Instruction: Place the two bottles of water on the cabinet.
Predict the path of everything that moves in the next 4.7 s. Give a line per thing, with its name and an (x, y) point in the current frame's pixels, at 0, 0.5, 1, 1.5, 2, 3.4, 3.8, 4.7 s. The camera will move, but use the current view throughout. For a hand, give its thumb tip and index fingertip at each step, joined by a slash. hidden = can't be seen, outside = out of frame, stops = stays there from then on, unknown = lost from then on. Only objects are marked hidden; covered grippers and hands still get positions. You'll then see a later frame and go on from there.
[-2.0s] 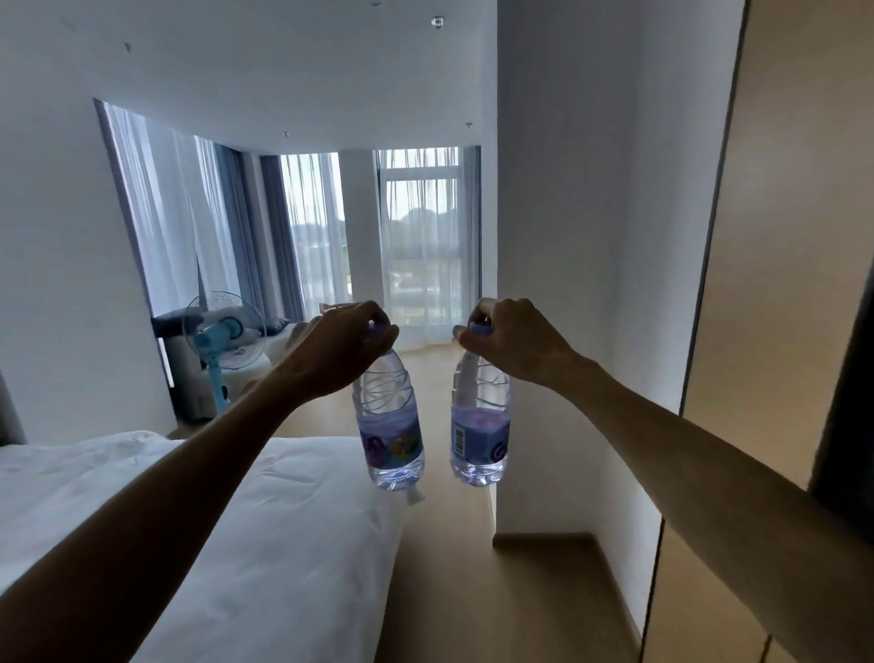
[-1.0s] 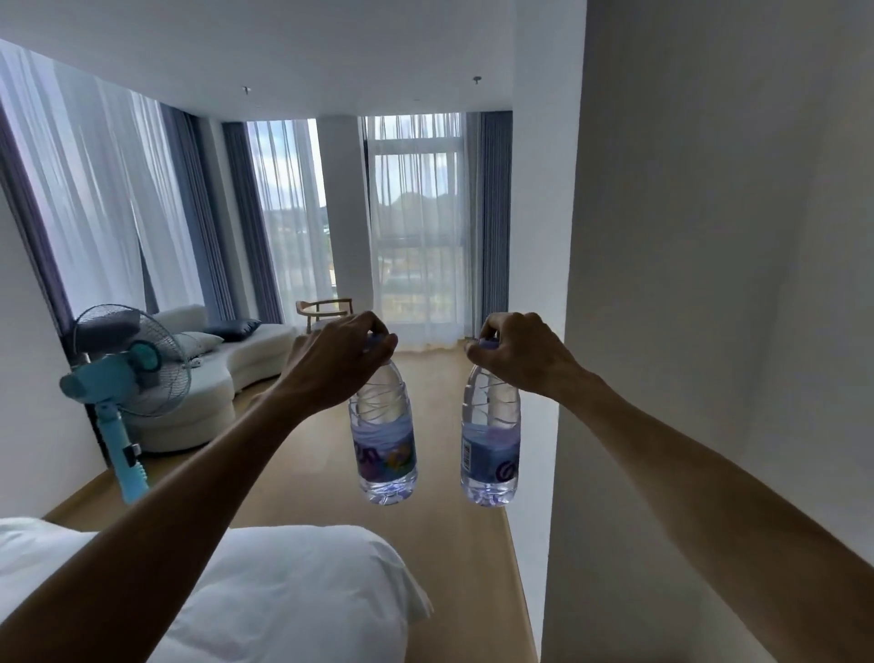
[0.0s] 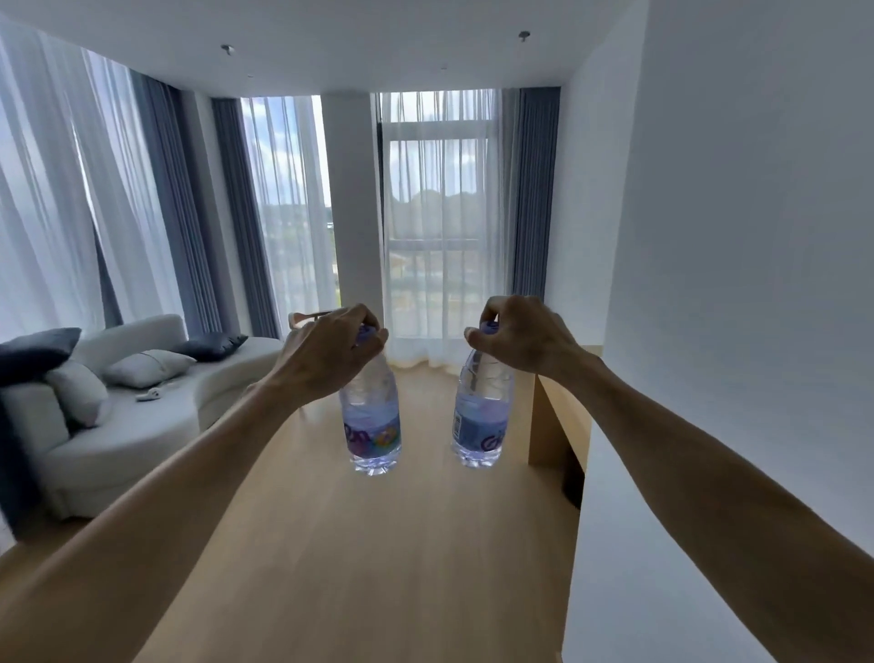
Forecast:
water bottle with colorful label: (370, 411) (393, 349) (413, 306) (454, 283) (514, 285) (619, 318) (624, 330) (626, 336)
water bottle with blue label: (482, 405) (466, 348) (468, 302) (487, 285) (542, 285) (627, 317) (630, 332) (631, 340)
left hand: (386, 330)/(371, 335) (403, 285)/(396, 290) (422, 256)/(417, 260) (460, 252)/(457, 255) (520, 259)/(518, 261) (634, 314)/(636, 314) (634, 327)/(637, 326) (631, 334)/(638, 331)
right hand: (465, 330)/(483, 331) (450, 294)/(461, 296) (459, 261)/(467, 265) (487, 261)/(493, 264) (545, 266)/(550, 269) (639, 314)/(646, 317) (637, 330)/(644, 332) (637, 337)/(645, 338)

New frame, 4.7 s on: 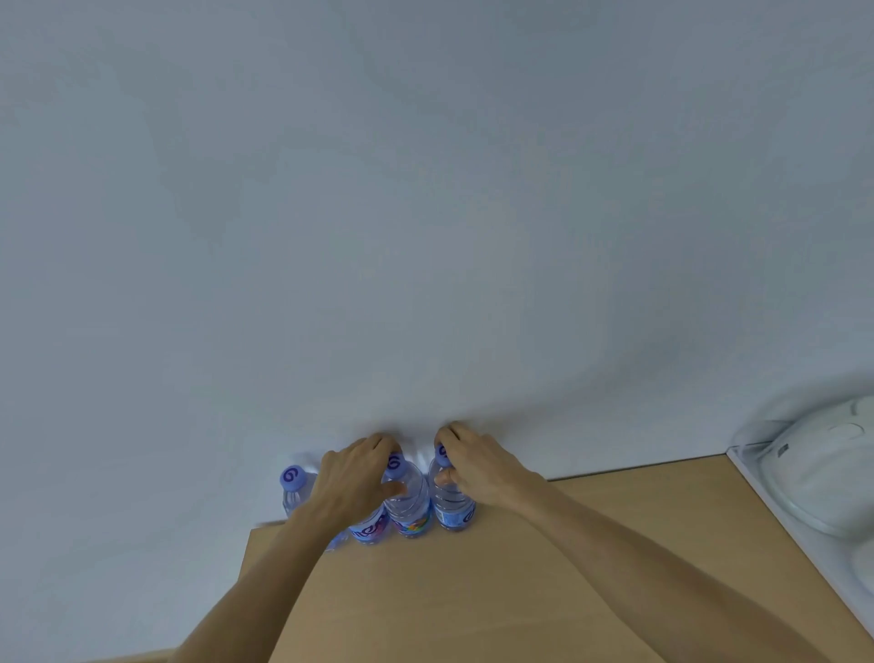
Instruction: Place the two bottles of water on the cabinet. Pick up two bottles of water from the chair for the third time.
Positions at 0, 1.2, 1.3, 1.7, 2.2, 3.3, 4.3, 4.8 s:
water bottle with colorful label: (407, 498) (419, 597) hidden hidden hidden hidden hidden hidden
water bottle with blue label: (452, 492) (476, 554) (476, 554) hidden hidden hidden hidden hidden
left hand: (408, 480)/(394, 453) (723, 410)/(729, 393) outside unknown
right hand: (440, 471)/(448, 450) outside outside unknown

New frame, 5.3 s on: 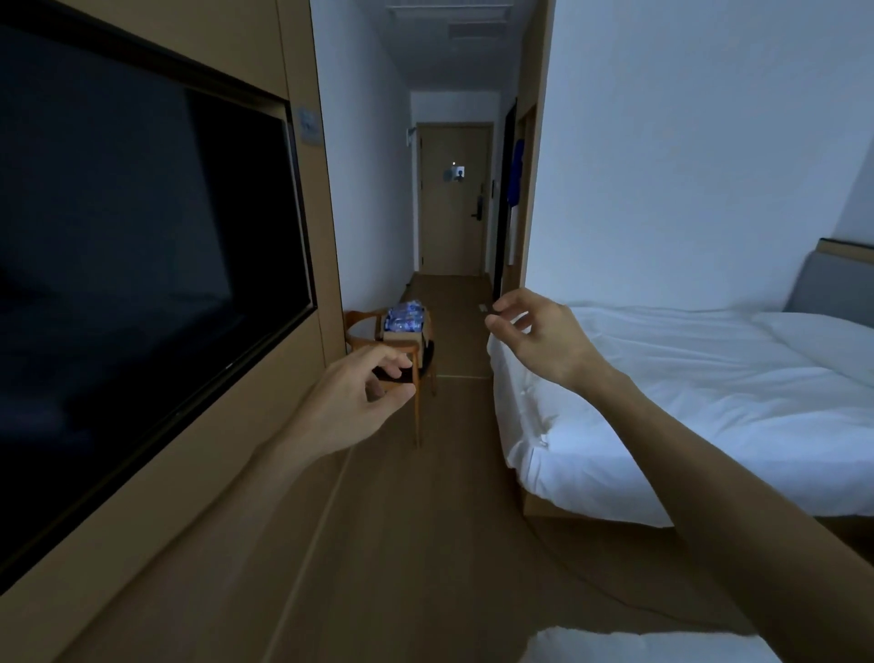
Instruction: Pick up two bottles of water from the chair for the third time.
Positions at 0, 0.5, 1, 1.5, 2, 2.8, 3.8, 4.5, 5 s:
water bottle with purple lettering: hidden hidden hidden hidden hidden (416, 280) (407, 329) stops
left hand: (411, 388)/(412, 367) (415, 305)/(416, 295) (430, 271)/(430, 265) (426, 263)/(427, 258) (423, 254)/(424, 249) (406, 270)/(406, 265) (391, 317)/(384, 324) (385, 325)/(383, 328) (389, 316)/(389, 323)
right hand: (488, 316)/(493, 310) (462, 263)/(468, 261) (461, 246)/(463, 243) (452, 245)/(454, 243) (444, 240)/(445, 239) (414, 256)/(413, 258) (393, 304)/(394, 308) (389, 320)/(389, 319) (392, 313)/(393, 314)

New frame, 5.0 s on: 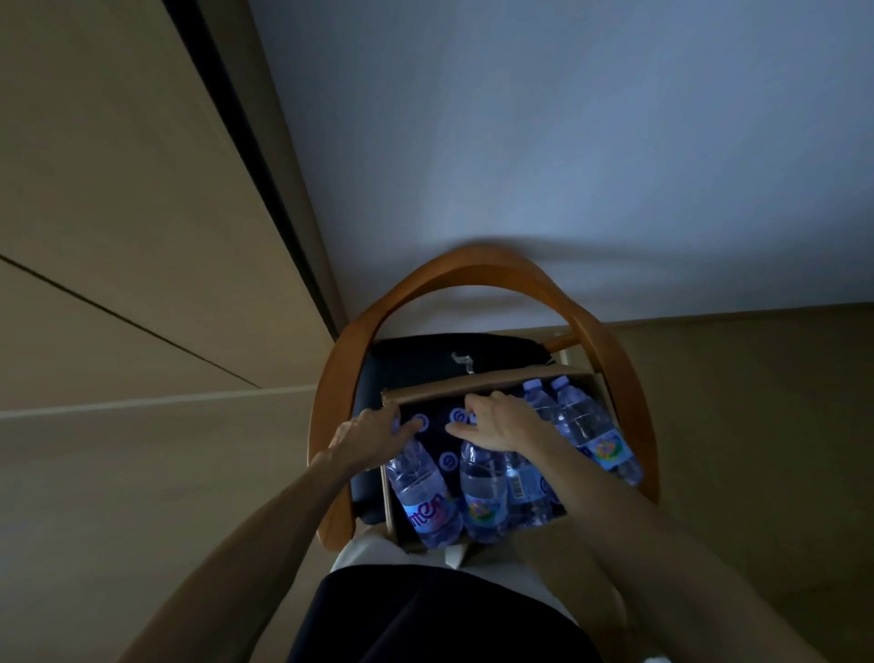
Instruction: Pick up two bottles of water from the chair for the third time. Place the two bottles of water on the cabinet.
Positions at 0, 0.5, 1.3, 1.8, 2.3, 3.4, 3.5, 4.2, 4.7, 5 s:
water bottle with purple lettering: (422, 492) (422, 509) outside hidden hidden hidden hidden hidden hidden hidden
water bottle with colorful label: (482, 488) (491, 502) outside hidden hidden hidden hidden hidden hidden hidden
left hand: (420, 421)/(393, 428) (396, 461)/(384, 464) outside unknown
right hand: (450, 424)/(478, 419) (476, 444)/(495, 446) outside unknown

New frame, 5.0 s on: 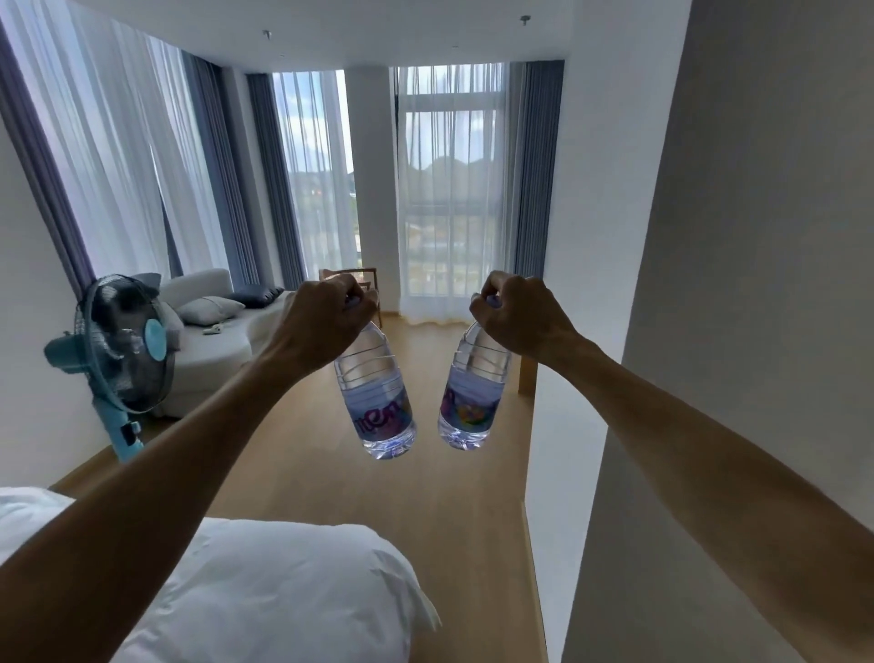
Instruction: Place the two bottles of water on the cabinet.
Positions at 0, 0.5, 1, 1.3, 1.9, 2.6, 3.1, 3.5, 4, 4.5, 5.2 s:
water bottle with purple lettering: (374, 391) (376, 315) (384, 289) (391, 267) (422, 254) (465, 244) (505, 240) (543, 247) (572, 264) (591, 279) (597, 287)
water bottle with colorful label: (474, 384) (441, 307) (432, 286) (433, 265) (455, 254) (488, 245) (521, 243) (557, 248) (584, 265) (594, 278) (597, 285)
left hand: (374, 292)/(360, 308) (378, 253)/(372, 263) (385, 240)/(379, 249) (392, 228)/(387, 235) (425, 225)/(422, 230) (468, 223)/(464, 227) (512, 225)/(508, 228) (552, 235)/(548, 237) (587, 256)/(582, 256) (603, 276)/(604, 277) (603, 285)/(611, 284)
right hand: (473, 296)/(482, 300) (435, 254)/(441, 254) (427, 246)/(432, 248) (431, 233)/(435, 236) (455, 228)/(459, 232) (492, 227)/(494, 230) (533, 232)/(534, 234) (573, 239)/(573, 241) (603, 263)/(601, 264) (610, 279)/(609, 280) (603, 289)/(608, 288)

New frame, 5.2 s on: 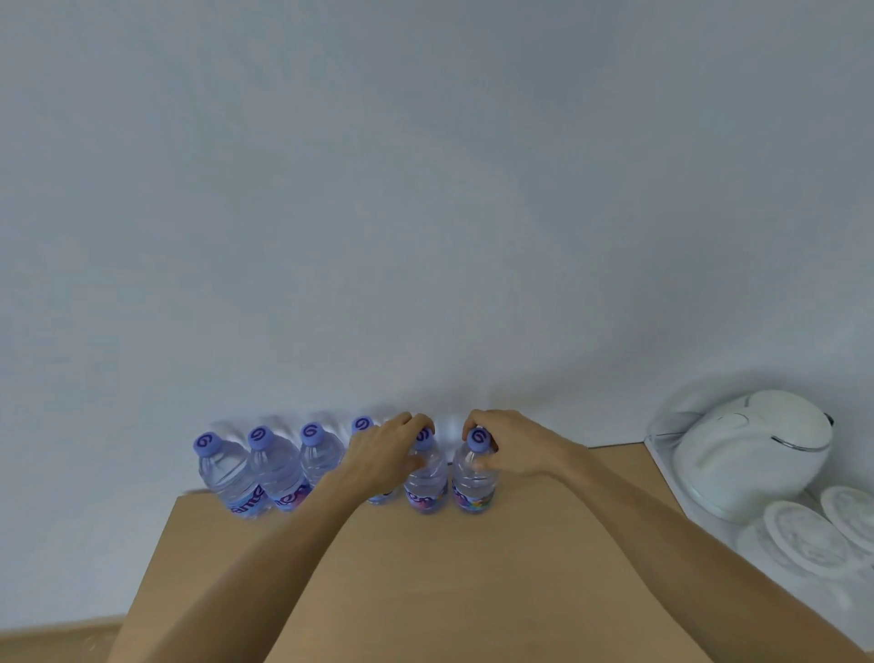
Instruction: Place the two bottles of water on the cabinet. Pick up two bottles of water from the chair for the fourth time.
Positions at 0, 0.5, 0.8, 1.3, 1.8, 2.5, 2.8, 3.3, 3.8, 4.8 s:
water bottle with colorful label: (474, 474) (461, 453) (463, 454) (459, 463) (459, 463) hidden hidden hidden hidden hidden
left hand: (422, 450)/(428, 424) (407, 437)/(418, 414) (415, 438)/(421, 404) (397, 390)/(401, 380) (596, 340)/(607, 323) unknown
right hand: (476, 459)/(471, 441) (461, 436)/(457, 417) (464, 438)/(455, 417) (467, 408)/(474, 389) (678, 427)/(696, 398) unknown

